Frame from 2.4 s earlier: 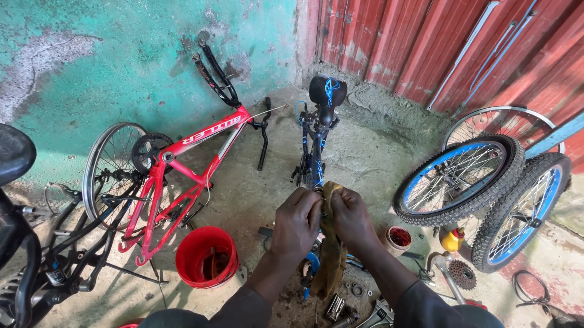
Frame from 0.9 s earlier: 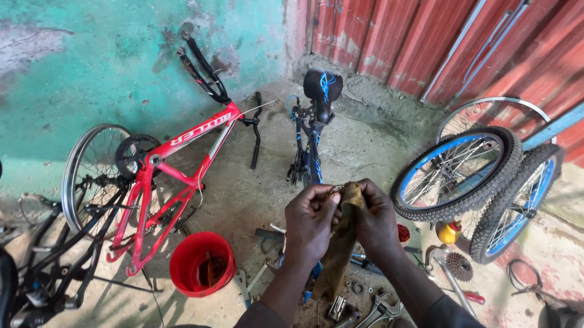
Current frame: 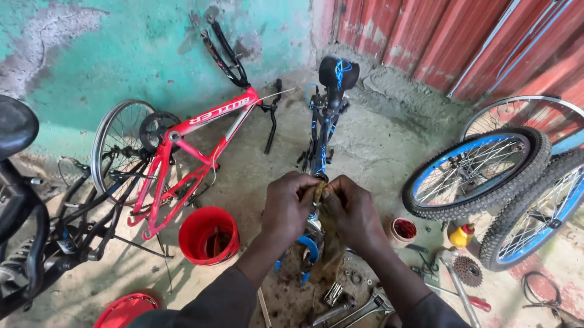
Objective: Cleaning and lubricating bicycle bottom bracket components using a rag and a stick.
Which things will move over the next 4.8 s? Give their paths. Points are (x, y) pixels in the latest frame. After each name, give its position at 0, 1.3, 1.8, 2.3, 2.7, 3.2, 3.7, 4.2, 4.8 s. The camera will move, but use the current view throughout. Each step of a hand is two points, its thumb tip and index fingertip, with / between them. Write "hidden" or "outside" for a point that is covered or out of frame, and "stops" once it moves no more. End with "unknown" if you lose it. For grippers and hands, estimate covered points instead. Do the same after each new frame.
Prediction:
dirty olive-brown rag: (329, 239) (328, 238) (315, 218) (315, 222) (323, 226) (319, 223) (317, 223) (326, 211) (324, 217)
small metal ball bearing ring: hidden (325, 184) (311, 183) (313, 179) (318, 181) (309, 175) (300, 169) (308, 172) (313, 177)
left hand: (316, 183)/(319, 182) (320, 178)/(331, 181) (303, 169)/(312, 163) (308, 177)/(312, 171) (313, 180)/(322, 178) (308, 176)/(314, 172) (305, 161)/(313, 156) (312, 168)/(321, 161) (317, 172)/(322, 164)
right hand: (329, 189)/(326, 199) (330, 179)/(330, 182) (315, 168)/(318, 167) (320, 174)/(322, 172) (317, 182)/(321, 179) (311, 178)/(316, 180) (307, 189)/(311, 184) (342, 159)/(331, 159) (328, 166)/(330, 162)

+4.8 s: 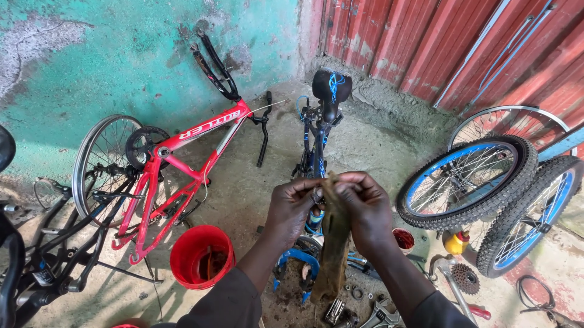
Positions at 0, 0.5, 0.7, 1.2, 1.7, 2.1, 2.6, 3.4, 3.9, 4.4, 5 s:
dirty olive-brown rag: (335, 237) (338, 247) (337, 247) (335, 249) (336, 252) (332, 257) (337, 235) (321, 243) (330, 237) (331, 229) (331, 235)
small metal ball bearing ring: (318, 194) (328, 194) (327, 195) (338, 198) (321, 190) (304, 186) (308, 195) (294, 184) (296, 187) hidden hidden
left hand: (323, 188)/(327, 181) (327, 199)/(337, 205) (325, 196)/(333, 205) (328, 197)/(343, 188) (314, 193)/(326, 185) (301, 183)/(313, 176) (311, 182)/(321, 196) (298, 169)/(303, 189) (299, 173)/(305, 189) (307, 189)/(310, 187) (318, 188)/(323, 180)
right hand: (337, 184)/(338, 179) (332, 189)/(329, 180) (333, 191)/(331, 187) (350, 184)/(348, 186) (330, 192)/(331, 181) (312, 206)/(314, 200) (338, 184)/(343, 175) (315, 236)/(303, 229) (326, 212)/(317, 212) (328, 195)/(321, 191) (324, 196)/(322, 188)

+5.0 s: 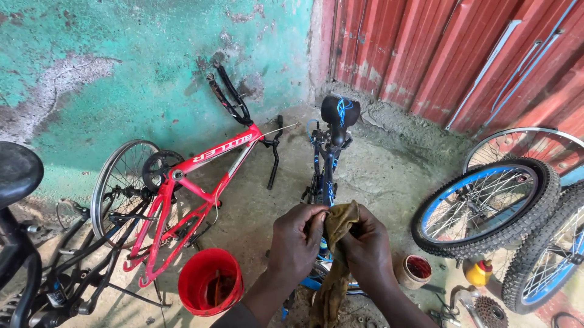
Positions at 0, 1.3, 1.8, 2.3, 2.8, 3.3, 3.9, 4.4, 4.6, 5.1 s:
dirty olive-brown rag: (337, 264) (338, 267) (335, 264) (336, 266) (341, 266) (340, 265) (348, 259) (342, 265) (337, 266) (336, 268)
small metal ball bearing ring: hidden (335, 225) (322, 218) (328, 220) (334, 223) (328, 221) stops
left hand: (323, 215)/(329, 207) (331, 218)/(338, 211) (320, 211)/(331, 202) (329, 216)/(336, 214) (332, 218)/(339, 208) (328, 220)/(329, 221) (320, 213)/(327, 200) (325, 215)/(332, 205) (322, 213)/(326, 211) (327, 218)/(336, 222)
right hand: (330, 223)/(327, 214) (340, 220)/(333, 229) (334, 220)/(324, 227) (340, 223)/(336, 228) (338, 215)/(332, 228) (339, 235)/(331, 226) (358, 210)/(351, 212) (340, 220)/(336, 234) (326, 229)/(322, 232) (339, 222)/(340, 226)

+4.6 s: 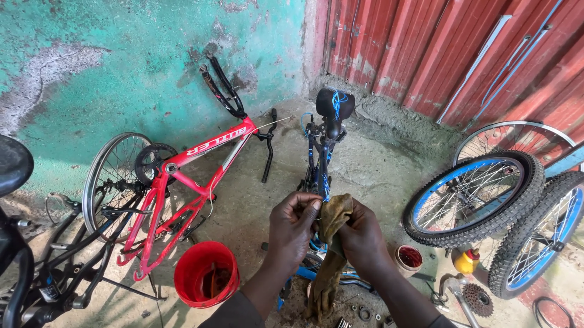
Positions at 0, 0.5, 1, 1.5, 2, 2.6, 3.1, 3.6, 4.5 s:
dirty olive-brown rag: (332, 253) (331, 255) (330, 253) (332, 255) (324, 265) (331, 263) (330, 264) (328, 267) (325, 261)
left hand: (318, 203)/(322, 200) (323, 206)/(332, 210) (314, 205)/(319, 210) (315, 204)/(319, 207) (312, 198)/(313, 196) (328, 211)/(328, 214) (327, 212)/(329, 215) (325, 208)/(327, 213) (316, 199)/(325, 195)
right hand: (322, 218)/(318, 220) (335, 211)/(335, 214) (331, 216)/(322, 218) (330, 211)/(334, 198) (316, 219)/(317, 224) (330, 206)/(333, 212) (332, 205)/(334, 211) (332, 204)/(332, 212) (327, 206)/(327, 211)

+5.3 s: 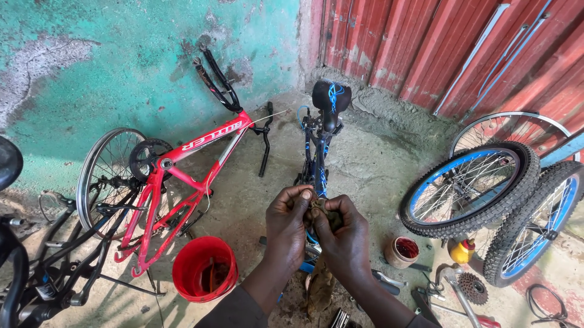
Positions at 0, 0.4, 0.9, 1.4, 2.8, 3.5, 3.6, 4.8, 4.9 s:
left hand: (308, 193)/(312, 187) (315, 193)/(322, 193) (306, 194)/(315, 195) (322, 200)/(328, 201) (309, 189)/(314, 187) (319, 188)/(328, 178) (317, 190)/(321, 178) (317, 192)/(326, 194) (314, 189)/(319, 187)
right hand: (314, 211)/(318, 215) (321, 204)/(324, 211) (317, 212)/(317, 219) (330, 199)/(332, 207) (316, 215)/(316, 221) (325, 205)/(334, 203) (326, 202)/(335, 201) (329, 199)/(329, 205) (319, 209)/(322, 216)

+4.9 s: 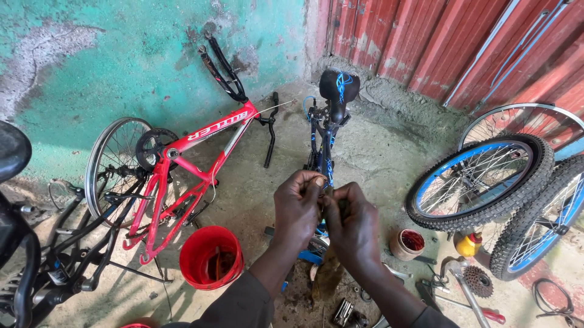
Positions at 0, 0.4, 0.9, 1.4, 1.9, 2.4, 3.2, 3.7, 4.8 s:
dirty olive-brown rag: (328, 259) (333, 256) (334, 252) (332, 252) (334, 252) (332, 263) (331, 259) (341, 238) (342, 245)
small metal ball bearing ring: (323, 187) hidden hidden hidden hidden hidden (322, 190) (324, 187) (291, 184)
left hand: (321, 180)/(326, 178) (321, 186)/(330, 187) (321, 188)/(331, 190) (325, 189)/(335, 189) (326, 189)/(339, 189) (325, 191)/(334, 191) (317, 182)/(323, 184) (320, 180)/(336, 184) (279, 176)/(296, 172)
right hand: (325, 200)/(329, 207) (330, 197)/(329, 202) (331, 196)/(330, 195) (336, 192)/(336, 195) (336, 191)/(336, 193) (336, 196)/(336, 199) (326, 206)/(327, 213) (347, 179)/(342, 186) (355, 176)/(353, 182)

